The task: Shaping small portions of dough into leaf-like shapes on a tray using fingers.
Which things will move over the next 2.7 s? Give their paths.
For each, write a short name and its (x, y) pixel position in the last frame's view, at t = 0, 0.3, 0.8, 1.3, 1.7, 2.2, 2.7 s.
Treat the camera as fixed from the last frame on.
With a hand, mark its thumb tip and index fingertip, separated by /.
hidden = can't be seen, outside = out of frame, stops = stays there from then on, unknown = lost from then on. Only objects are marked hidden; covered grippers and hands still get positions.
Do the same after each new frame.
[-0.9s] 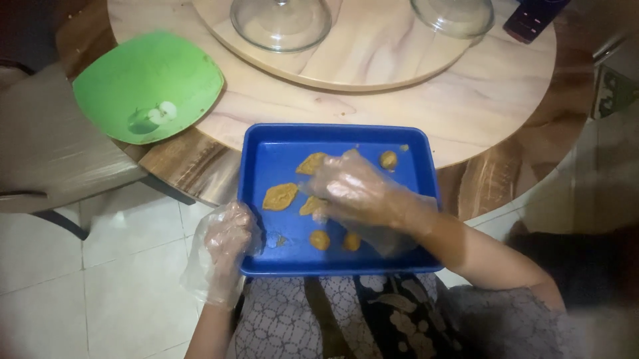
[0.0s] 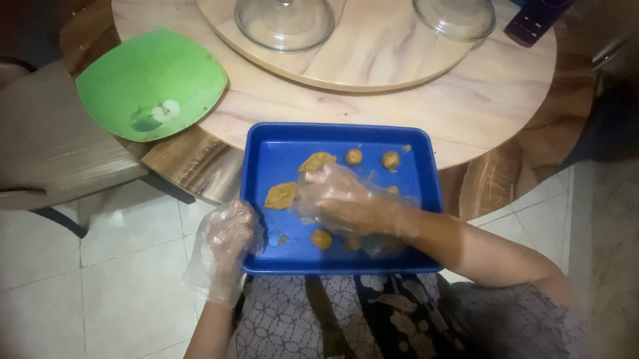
left hand: (251, 210)/(260, 257) (250, 217)/(261, 258) (253, 218)/(255, 248) (248, 213)/(267, 252) (251, 210)/(271, 241) (255, 217)/(266, 244) (248, 210)/(265, 250)
right hand: (300, 216)/(313, 217) (316, 188)/(319, 197) (318, 191)/(318, 201) (324, 184)/(327, 196) (325, 183)/(333, 199) (325, 180)/(329, 194) (329, 179)/(331, 191)

